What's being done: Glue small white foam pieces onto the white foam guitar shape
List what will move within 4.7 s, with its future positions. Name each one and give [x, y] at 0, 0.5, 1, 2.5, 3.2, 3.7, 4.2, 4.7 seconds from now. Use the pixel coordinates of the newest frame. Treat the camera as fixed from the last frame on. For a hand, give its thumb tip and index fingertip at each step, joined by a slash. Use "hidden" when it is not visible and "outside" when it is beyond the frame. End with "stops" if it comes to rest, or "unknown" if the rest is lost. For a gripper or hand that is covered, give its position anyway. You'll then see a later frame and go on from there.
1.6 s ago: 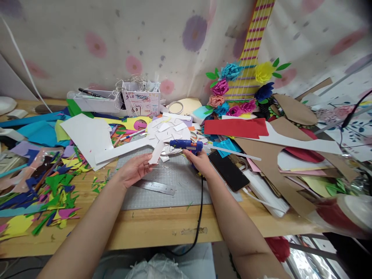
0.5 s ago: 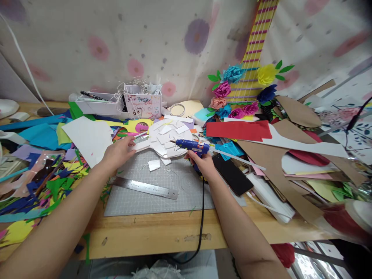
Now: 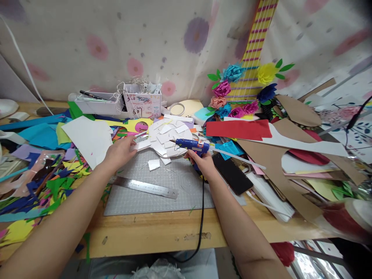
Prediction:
blue hot glue gun: [194, 146] [194, 146] [192, 147] [195, 146] [188, 149] [180, 155] [186, 148] [184, 149]
small white foam square: [154, 164] [154, 164] [154, 164] [160, 162] [151, 158] [150, 161] [170, 167] [144, 152]
left hand: [135, 149]/[137, 139] [138, 146]/[140, 138] [142, 150]/[146, 141] [161, 166]/[155, 157] [150, 163]/[149, 158] [149, 161]/[149, 156] [170, 166]/[169, 162] [144, 154]/[138, 153]
right hand: [187, 149]/[188, 154] [187, 149]/[187, 154] [187, 150]/[186, 156] [188, 148]/[188, 154] [183, 154]/[183, 162] [175, 161]/[179, 169] [173, 160]/[178, 157] [175, 155]/[177, 157]

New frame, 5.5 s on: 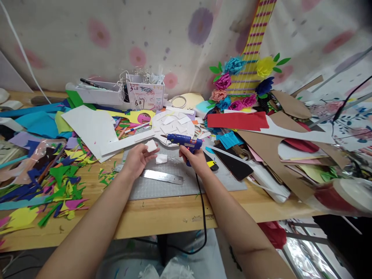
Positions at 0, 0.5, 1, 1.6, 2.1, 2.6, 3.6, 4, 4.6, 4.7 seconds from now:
blue hot glue gun: [187, 142] [192, 140] [192, 140] [187, 145] [184, 151] stops
black and yellow utility knife: [210, 164] [210, 164] [210, 164] [210, 164] [210, 164] [210, 164] [199, 168] [160, 157] stops
small white foam square: [151, 146] [123, 140] [126, 140] [129, 136] [138, 145] [139, 144] [149, 147] stops
left hand: [150, 148]/[150, 147] [125, 143]/[120, 125] [127, 145]/[123, 128] [133, 138]/[124, 128] [137, 145]/[137, 142] [141, 143]/[137, 142] [148, 149]/[147, 148] [145, 150]/[144, 147] stops
right hand: [179, 145]/[181, 156] [184, 144]/[185, 154] [184, 144]/[185, 154] [181, 150]/[182, 153] [180, 158]/[182, 161] [201, 157]/[201, 152] [200, 180]/[196, 170] [157, 163]/[160, 158] stops

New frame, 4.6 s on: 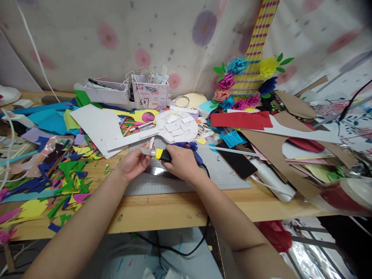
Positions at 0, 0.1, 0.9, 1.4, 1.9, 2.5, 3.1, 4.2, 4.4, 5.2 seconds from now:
blue hot glue gun: [189, 147] [189, 147] [189, 147] [189, 147] [189, 147] [189, 147] [189, 147] [178, 142] [174, 143] [178, 142]
small white foam square: [151, 143] [151, 143] [147, 144] [142, 148] [143, 150] [125, 141] [125, 139] [142, 143] [142, 142] [145, 148]
left hand: [148, 145]/[150, 144] [148, 146]/[150, 143] [145, 149]/[143, 144] [139, 150]/[139, 146] [140, 153]/[143, 149] [128, 142]/[124, 139] [129, 141]/[118, 139] [143, 143]/[143, 136] [144, 144]/[144, 136] [147, 147]/[148, 142]
right hand: [163, 160]/[165, 155] [162, 160]/[165, 155] [159, 158]/[163, 154] [157, 159]/[162, 154] [155, 160]/[159, 155] [164, 164]/[166, 156] [193, 165]/[201, 168] [173, 148]/[176, 156] [169, 149]/[174, 157] unknown

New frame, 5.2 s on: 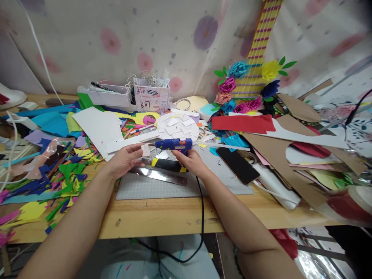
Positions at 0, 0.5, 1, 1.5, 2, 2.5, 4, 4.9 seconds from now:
blue hot glue gun: [178, 145] [181, 144] [190, 138] stops
small white foam square: [145, 151] [146, 153] [127, 138] [133, 139] stops
left hand: [147, 151]/[148, 145] [146, 152]/[149, 151] [132, 141]/[129, 134] [136, 142]/[135, 138] [137, 143]/[136, 139] [139, 142]/[136, 136] [136, 140]/[127, 132] [138, 139]/[126, 132]

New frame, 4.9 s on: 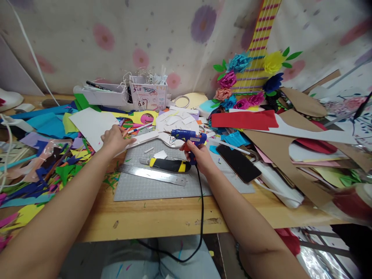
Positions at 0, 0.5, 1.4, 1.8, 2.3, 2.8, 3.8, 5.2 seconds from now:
blue hot glue gun: [190, 136] [190, 137] [195, 135] [202, 131] [198, 134] [212, 131] [203, 149] [204, 149]
black and yellow utility knife: [167, 164] [167, 164] [167, 164] [167, 164] [167, 164] [167, 164] [167, 164] [176, 156]
small white foam square: [160, 154] [160, 154] [162, 154] [160, 136] [156, 143] [149, 141] [153, 138] [161, 139]
left hand: [135, 139]/[123, 133] [138, 139]/[128, 132] [163, 157]/[160, 152] [162, 137]/[156, 137] [159, 141]/[149, 139] [151, 138]/[144, 137] [157, 137]/[151, 142] [163, 142]/[159, 146]
right hand: [187, 140]/[183, 149] [187, 140]/[183, 149] [190, 136]/[188, 145] [197, 133]/[192, 142] [192, 136]/[188, 145] [205, 133]/[203, 140] [205, 159]/[208, 154] [174, 162]/[176, 154]

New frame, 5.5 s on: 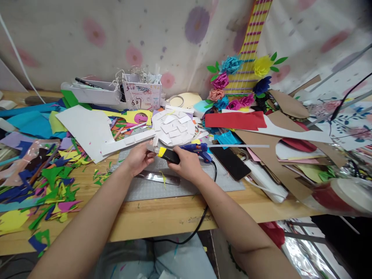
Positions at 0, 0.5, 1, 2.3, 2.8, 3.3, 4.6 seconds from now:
blue hot glue gun: [198, 149] [198, 149] [198, 149] [198, 149] [198, 150] [203, 141] [174, 146]
small white foam square: [155, 141] [154, 145] [146, 151] [140, 148] [137, 150] [139, 152] [144, 151]
left hand: [158, 145]/[156, 146] [153, 151]/[151, 149] [144, 156]/[141, 157] [142, 149]/[137, 150] [140, 149]/[130, 152] [141, 150]/[132, 151] [140, 142]/[147, 148]
right hand: [169, 162]/[171, 156] [166, 165]/[168, 160] [163, 168]/[166, 163] [164, 164]/[170, 157] [201, 164]/[211, 166] [199, 146]/[196, 146] [170, 151]/[174, 157]

